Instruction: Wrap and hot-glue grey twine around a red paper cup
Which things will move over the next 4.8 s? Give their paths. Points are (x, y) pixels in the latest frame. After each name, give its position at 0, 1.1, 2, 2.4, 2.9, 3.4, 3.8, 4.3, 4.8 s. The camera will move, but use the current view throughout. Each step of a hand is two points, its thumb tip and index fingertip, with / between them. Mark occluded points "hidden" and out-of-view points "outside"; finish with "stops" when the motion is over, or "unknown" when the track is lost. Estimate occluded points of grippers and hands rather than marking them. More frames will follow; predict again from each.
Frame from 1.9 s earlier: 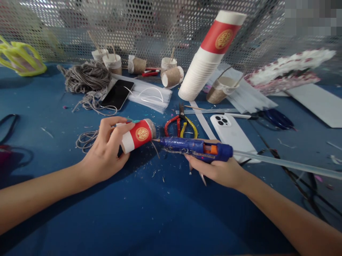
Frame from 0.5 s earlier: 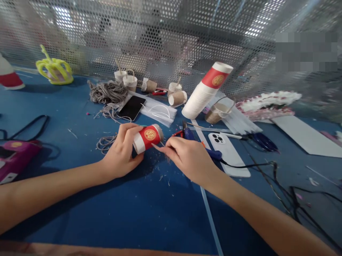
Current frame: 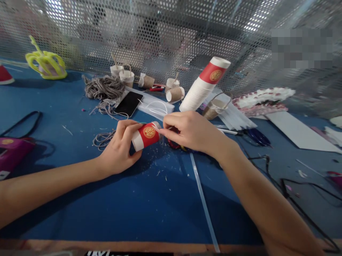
red and white paper cup: (146, 136) (152, 144) (152, 145) (153, 146) (153, 146) (153, 146) (153, 147) (153, 146) (149, 139)
left hand: (137, 146)/(144, 125) (139, 150)/(151, 132) (138, 149)/(152, 135) (139, 148)/(151, 136) (138, 149)/(151, 137) (139, 149)/(151, 137) (141, 149)/(151, 137) (141, 149)/(152, 136) (140, 144)/(149, 129)
right hand: (159, 129)/(169, 135) (159, 131)/(167, 136) (159, 130)/(166, 136) (158, 132)/(169, 137) (157, 133)/(171, 137) (156, 134)/(171, 138) (156, 134)/(171, 138) (155, 132)/(170, 137) (169, 107)/(168, 118)

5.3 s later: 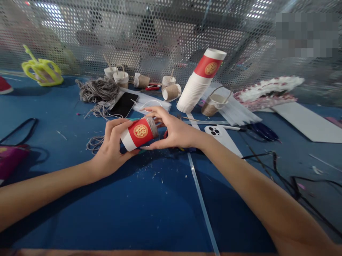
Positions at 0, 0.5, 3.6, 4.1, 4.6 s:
red and white paper cup: (139, 133) (140, 135) (142, 142) stops
blue hot glue gun: (187, 128) (187, 128) hidden hidden (200, 153)
left hand: (137, 144)/(133, 121) (137, 144)/(135, 121) (131, 146)/(143, 141) stops

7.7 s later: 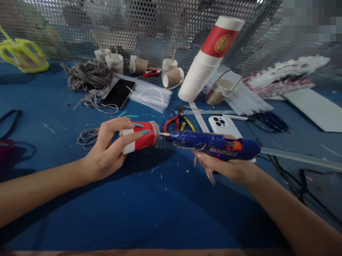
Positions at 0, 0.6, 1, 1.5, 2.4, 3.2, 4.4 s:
red and white paper cup: (139, 137) (140, 135) (141, 134) (143, 141) (145, 145) stops
blue hot glue gun: (213, 144) (189, 131) stops
left hand: (129, 141)/(140, 134) (132, 142)/(138, 127) (132, 142)/(138, 123) (138, 149)/(141, 127) (139, 151)/(142, 132) (139, 152)/(144, 134) (138, 153)/(144, 136)
right hand: (192, 155)/(195, 155) (186, 146)/(196, 127) (199, 136)/(206, 135) (154, 159)/(172, 155) (161, 160)/(169, 159) (163, 157)/(172, 159) (164, 157)/(172, 161)

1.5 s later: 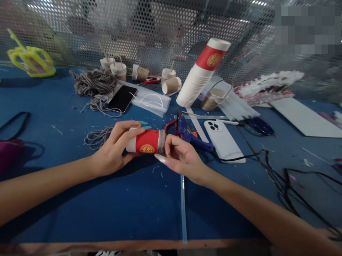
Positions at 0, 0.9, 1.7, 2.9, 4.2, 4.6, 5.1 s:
red and white paper cup: (146, 142) (150, 143) (151, 144) (151, 145) (151, 145) (153, 145) (150, 141)
left hand: (140, 149)/(144, 129) (141, 151)/(145, 133) (141, 152)/(147, 135) (140, 153)/(147, 137) (139, 151)/(144, 137) (140, 152)/(148, 134) (141, 148)/(136, 121)
right hand: (156, 157)/(171, 154) (162, 157)/(169, 157) (164, 155)/(171, 157) (164, 155)/(171, 159) (164, 159)/(171, 159) (172, 145)/(170, 156) (171, 149)/(176, 138)

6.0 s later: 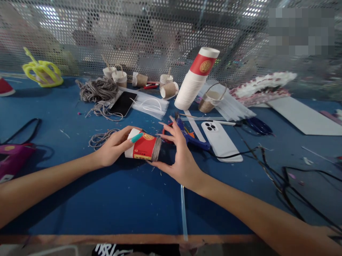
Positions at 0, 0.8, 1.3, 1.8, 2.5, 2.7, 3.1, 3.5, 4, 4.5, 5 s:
red and white paper cup: (144, 146) (139, 132) (136, 123) (140, 115) stops
small bundle of grey twine: (100, 140) (100, 140) (100, 140) (107, 138) (119, 135) (118, 139) (146, 156) (147, 148) (137, 145) (144, 154) (135, 145)
left hand: (137, 138)/(142, 133) (128, 123)/(134, 124) (129, 113)/(131, 111) unknown
right hand: (151, 161)/(168, 119) (161, 157)/(169, 140) (159, 160)/(156, 158) (158, 160)/(160, 161) (164, 149)/(159, 140) (165, 148)/(161, 136) (156, 159)/(148, 144) (169, 144)/(158, 140) (189, 128)/(173, 127) (152, 150)/(147, 145) (196, 117)/(198, 117)

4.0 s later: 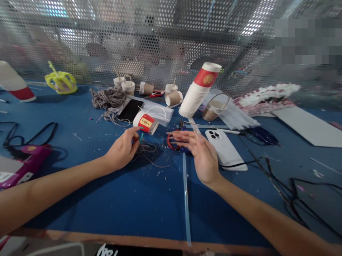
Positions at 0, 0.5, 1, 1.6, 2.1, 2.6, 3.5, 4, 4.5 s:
red and white paper cup: (146, 122) (146, 122) (146, 122) (146, 122) (146, 122) (146, 122) (146, 122) (146, 122) (141, 133)
small bundle of grey twine: (145, 151) (151, 160) (142, 150) (142, 147) (142, 144) (142, 152) (116, 137) hidden hidden
strand of grey twine: hidden hidden (170, 143) (175, 130) (165, 145) (163, 146) (154, 149) (153, 151) (153, 156)
left hand: (136, 140)/(141, 129) (143, 149)/(149, 140) (134, 137)/(138, 131) (131, 148)/(144, 135) (134, 138)/(138, 128) (131, 142)/(144, 142) (111, 137)/(107, 137) (134, 132)/(151, 120) (133, 133)/(145, 121)
right hand: (193, 137)/(178, 135) (158, 156)/(153, 151) (199, 127)/(201, 127) (217, 117)/(216, 116) (190, 133)/(189, 129) (185, 135)/(188, 133) (169, 156)/(158, 146) (165, 159)/(157, 150) (162, 172)/(156, 153)

